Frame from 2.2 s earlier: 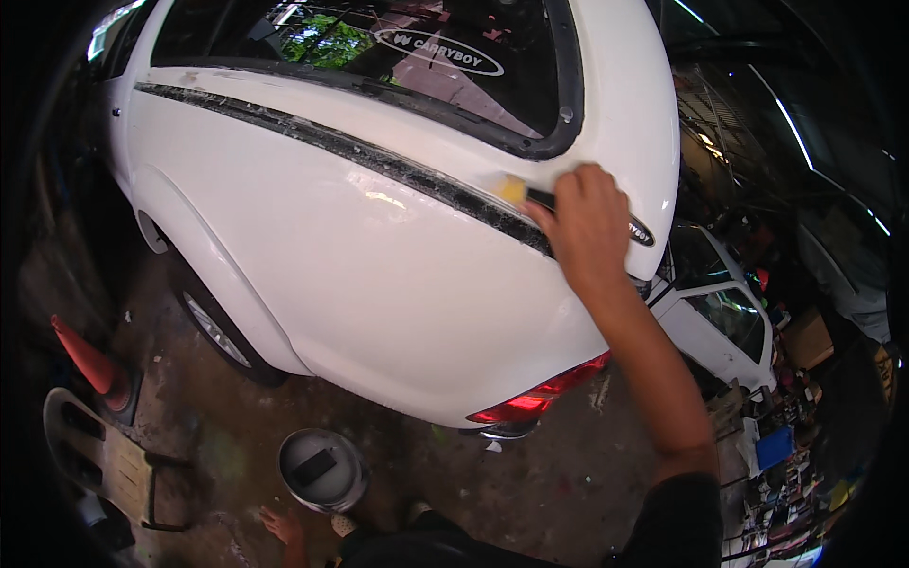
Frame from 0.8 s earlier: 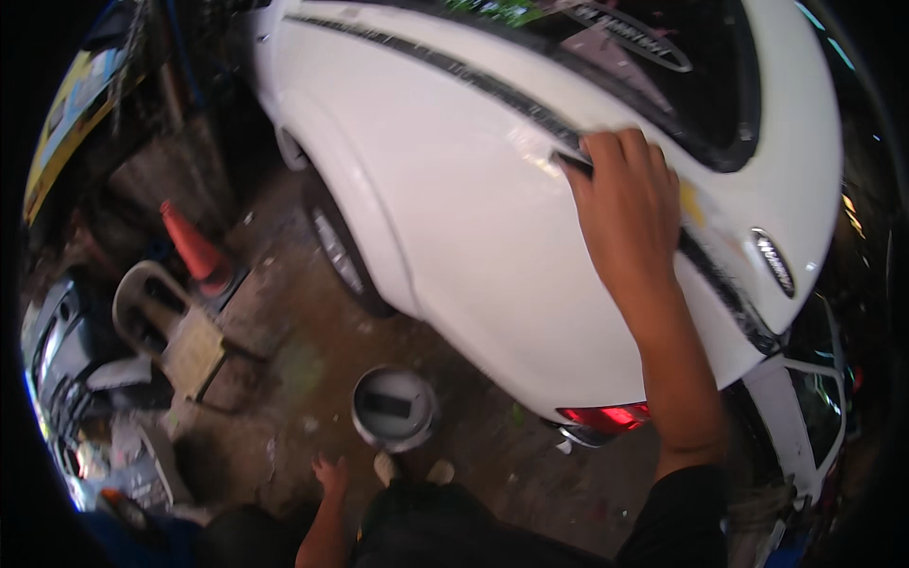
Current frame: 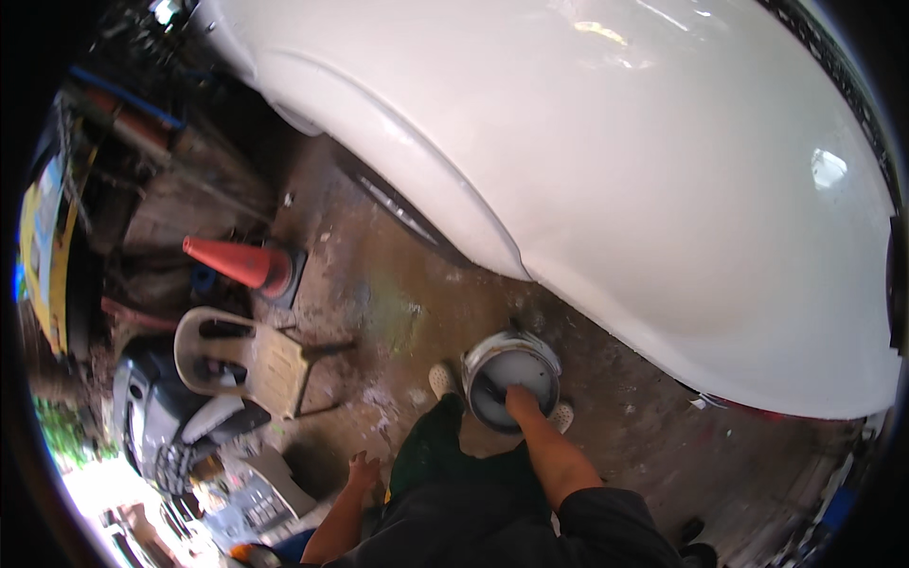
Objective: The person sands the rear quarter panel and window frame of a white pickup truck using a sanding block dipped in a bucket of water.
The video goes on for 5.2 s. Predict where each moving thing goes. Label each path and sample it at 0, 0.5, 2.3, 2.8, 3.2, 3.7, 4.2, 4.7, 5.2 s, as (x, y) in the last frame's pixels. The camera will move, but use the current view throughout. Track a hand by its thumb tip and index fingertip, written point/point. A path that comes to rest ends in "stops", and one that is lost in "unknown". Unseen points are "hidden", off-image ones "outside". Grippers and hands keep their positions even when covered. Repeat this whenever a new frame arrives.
black sanding block: (615, 401) (706, 370) hidden hidden (810, 51) outside hidden hidden (781, 21)
left hand: (376, 468)/(371, 460) (340, 245)/(326, 219) unknown
right hand: (505, 394)/(503, 390) (693, 381)/(710, 344) unknown

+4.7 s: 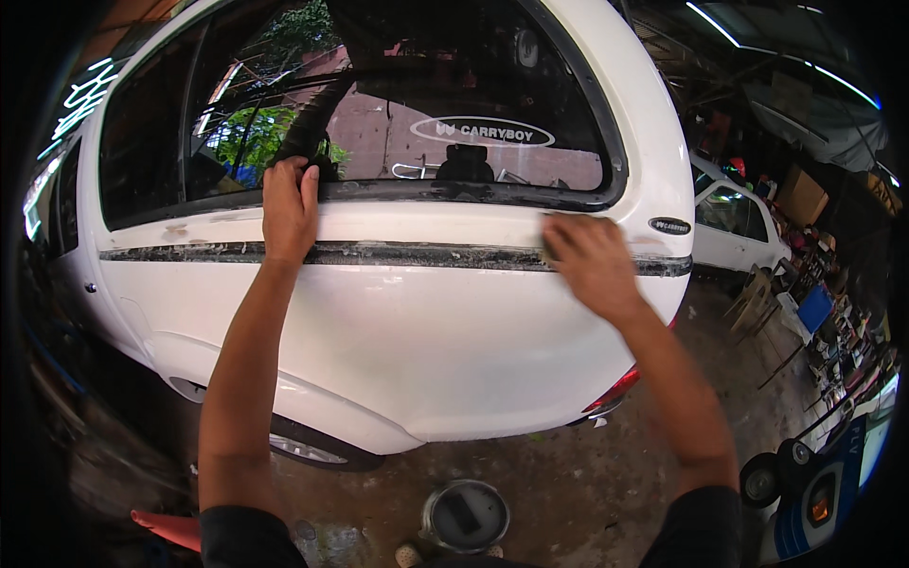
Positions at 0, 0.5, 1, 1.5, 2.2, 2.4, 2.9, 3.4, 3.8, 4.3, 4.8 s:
black sanding block: (571, 240) (466, 231) (548, 491) (567, 559) (463, 519) (454, 526) (475, 528) (466, 540) (440, 372) (372, 214) (459, 211)
left hand: (312, 167)/(302, 161) (316, 171)/(304, 160) (406, 211)/(382, 126) (553, 227)/(559, 125) (448, 524)/(449, 523) (431, 531)/(426, 531) (453, 519)/(456, 512) (442, 515)/(450, 504) (235, 359)/(230, 331) (153, 271)/(135, 252) (153, 278)/(139, 251)
right hand: (550, 258)/(549, 229) (449, 252)/(446, 225) (580, 443)/(579, 423) (567, 560)/(574, 550) (468, 524)/(476, 522) (455, 527)/(464, 531) (475, 530)/(494, 529) (466, 549)/(467, 541) (423, 394)/(461, 369) (346, 205)/(406, 220) (409, 193)/(471, 215)

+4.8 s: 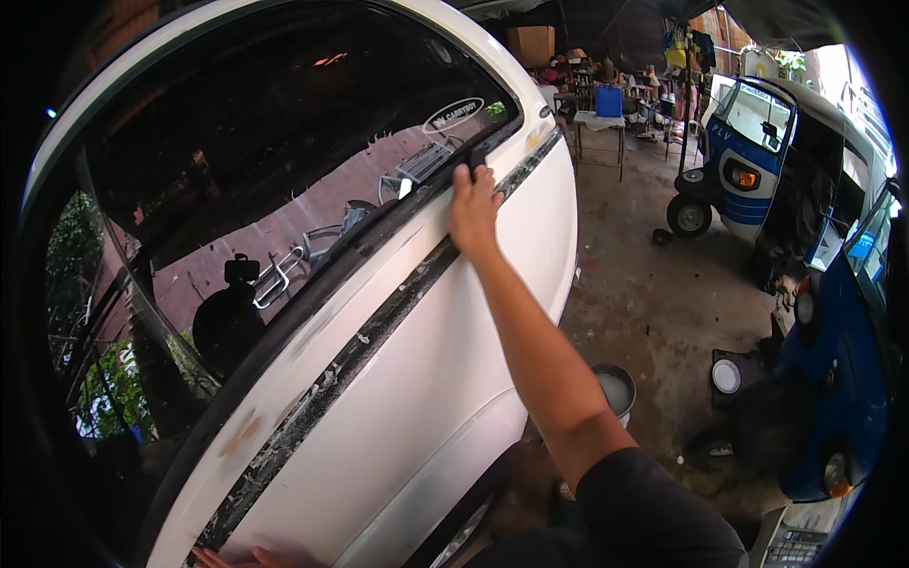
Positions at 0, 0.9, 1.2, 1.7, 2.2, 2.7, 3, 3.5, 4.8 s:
black sanding block: (477, 169) (470, 185) (508, 149) (499, 159) (461, 186) (487, 165) (476, 177) (430, 213) (434, 216)
right hand: (445, 179)/(469, 176) (454, 192)/(467, 186) (494, 150)/(499, 156) (484, 160)/(493, 161) (467, 183)/(474, 178) (490, 163)/(498, 158) (459, 192)/(474, 178) (418, 234)/(441, 206) (419, 237)/(444, 211)

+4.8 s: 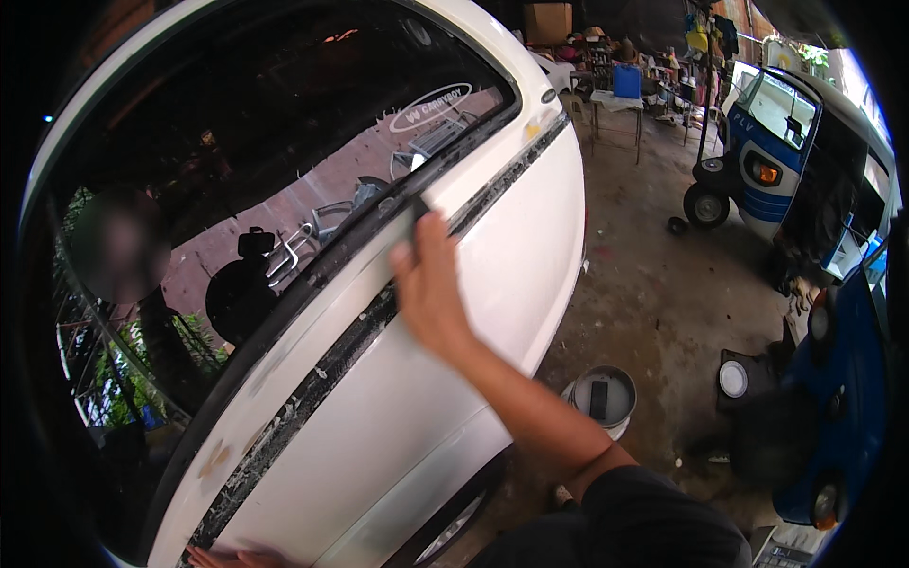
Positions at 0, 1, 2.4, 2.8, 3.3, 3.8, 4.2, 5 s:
black sanding block: (422, 219) (626, 316) (663, 363) (637, 365) (616, 390) (597, 418) (592, 406) (573, 362)
left hand: (240, 554)/(194, 547) (452, 281)/(441, 225) (527, 177)/(506, 142) (460, 236)/(434, 198) (416, 406)/(381, 389) (609, 433)/(607, 436) (606, 428)/(603, 433) (560, 375)/(557, 370)
right hand: (402, 245)/(436, 211) (635, 316)/(627, 301) (663, 373)/(654, 357) (638, 372)/(632, 365) (618, 395)/(609, 384) (603, 410)/(598, 402) (608, 411)/(607, 409) (587, 366)/(565, 362)

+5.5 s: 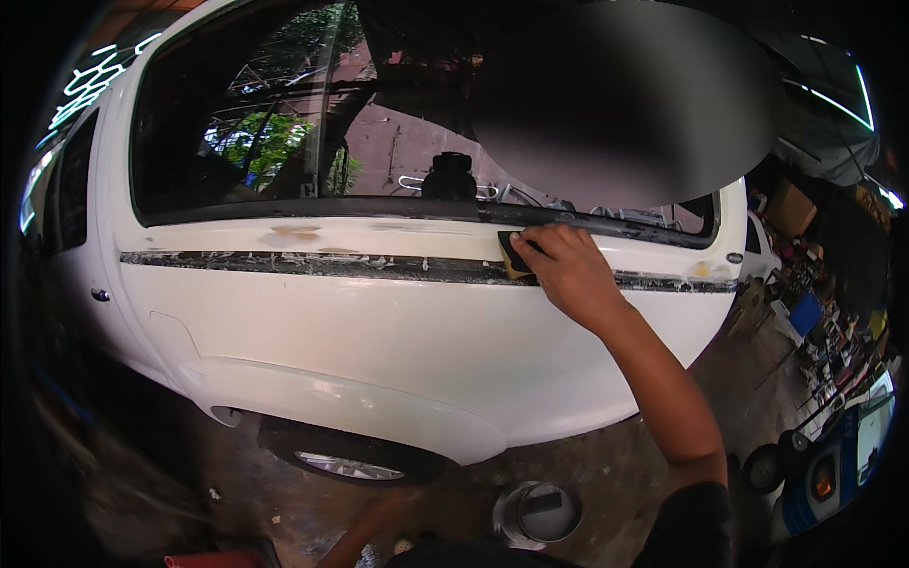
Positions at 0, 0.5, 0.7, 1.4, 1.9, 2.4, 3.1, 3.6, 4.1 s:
black sanding block: (525, 253) (506, 245) (479, 239) (409, 235) (423, 254) (383, 245) (640, 258) (647, 262) (637, 259)
left hand: (400, 513)/(403, 504) (356, 547)/(355, 540) (360, 544)/(360, 536) (361, 540)/(362, 532) (365, 536)/(366, 529) (365, 527)/(367, 521) (376, 528)/(377, 523) (380, 541)/(381, 537) (378, 545)/(374, 538)
right hand: (550, 266)/(528, 241) (510, 262)/(494, 232) (465, 253)/(457, 235) (386, 247)/(378, 234) (414, 261)/(402, 240) (377, 256)/(365, 236) (627, 275)/(619, 251) (650, 275)/(636, 256) (628, 279)/(623, 254)

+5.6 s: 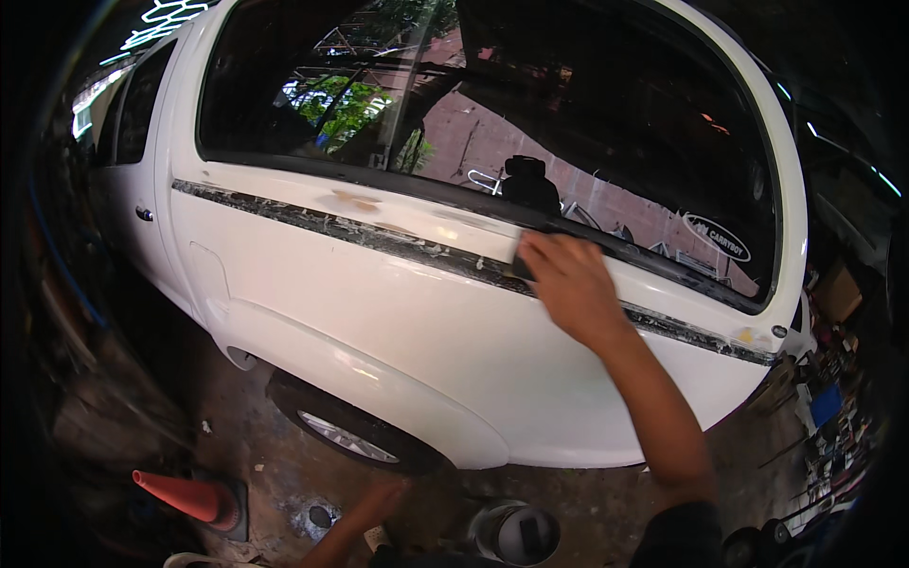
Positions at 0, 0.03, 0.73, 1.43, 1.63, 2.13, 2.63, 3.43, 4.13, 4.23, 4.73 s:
black sanding block: (537, 258) (549, 261) (660, 301) (545, 531) (528, 534) (573, 491) (648, 392) (521, 249) (564, 262) (512, 247) (464, 235)
left hand: (402, 493)/(406, 483) (395, 497)/(399, 488) outside outside outside/(622, 562) (635, 558)/(612, 553) (417, 386)/(415, 357) (335, 129)/(315, 99) (338, 129)/(320, 99) stops
right hand: (530, 276)/(525, 247) (536, 278)/(532, 249) (665, 316)/(654, 286) (546, 528)/(544, 524) (521, 538)/(520, 536) (517, 544)/(516, 543) (632, 403)/(652, 391) (515, 265)/(539, 242) (539, 275)/(564, 247) (499, 263)/(523, 236) (458, 251)/(477, 226)

